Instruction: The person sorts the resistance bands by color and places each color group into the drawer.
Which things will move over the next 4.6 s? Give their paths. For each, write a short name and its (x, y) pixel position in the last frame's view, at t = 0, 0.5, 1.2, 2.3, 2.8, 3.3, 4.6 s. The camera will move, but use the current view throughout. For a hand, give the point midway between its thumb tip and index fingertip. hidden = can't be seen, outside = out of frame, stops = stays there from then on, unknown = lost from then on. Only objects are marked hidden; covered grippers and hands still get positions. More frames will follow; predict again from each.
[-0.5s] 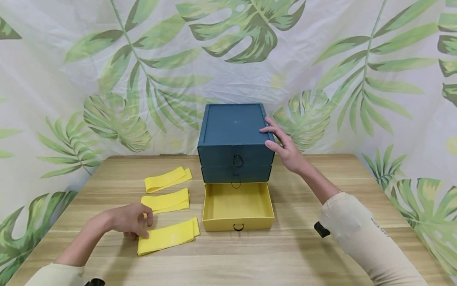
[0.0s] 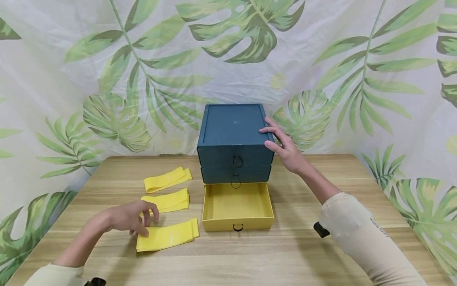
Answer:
yellow resistance band: (167, 234) (165, 232) (172, 216) (212, 184) (237, 189) (253, 202) (257, 205)

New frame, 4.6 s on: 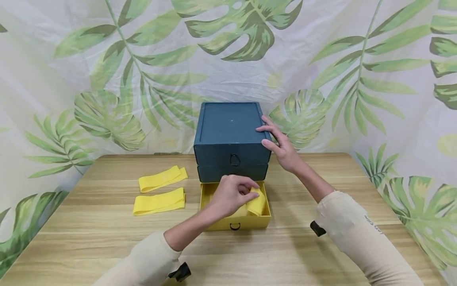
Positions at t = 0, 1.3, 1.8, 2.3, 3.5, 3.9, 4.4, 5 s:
yellow resistance band: (254, 204) (233, 208) stops
left hand: (246, 192) (208, 202) unknown

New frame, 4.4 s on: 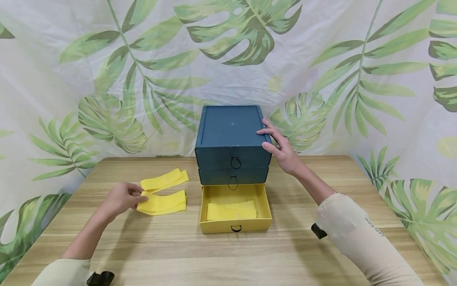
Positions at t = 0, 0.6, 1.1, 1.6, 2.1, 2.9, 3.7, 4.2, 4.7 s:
yellow resistance band: (161, 204) (166, 202) (169, 197) (172, 194) (174, 191) (190, 182) (217, 180) (238, 187) (247, 199)
left hand: (135, 195) (146, 189) (150, 180) (155, 176) (160, 174) (173, 171) (204, 169) (229, 175) (241, 181)

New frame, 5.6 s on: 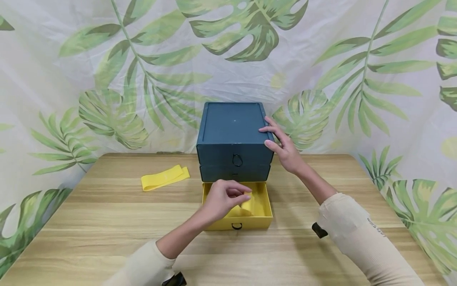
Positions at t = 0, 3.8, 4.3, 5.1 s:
yellow resistance band: (245, 205) (233, 209) stops

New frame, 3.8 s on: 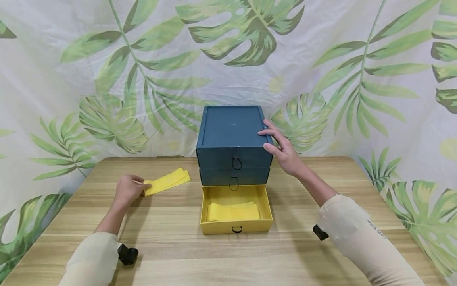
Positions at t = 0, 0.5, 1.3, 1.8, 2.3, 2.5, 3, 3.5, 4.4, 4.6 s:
yellow resistance band: hidden (166, 181) (169, 182) (177, 185) (187, 183) (200, 181) (240, 189) (262, 201) (237, 211) (237, 212)

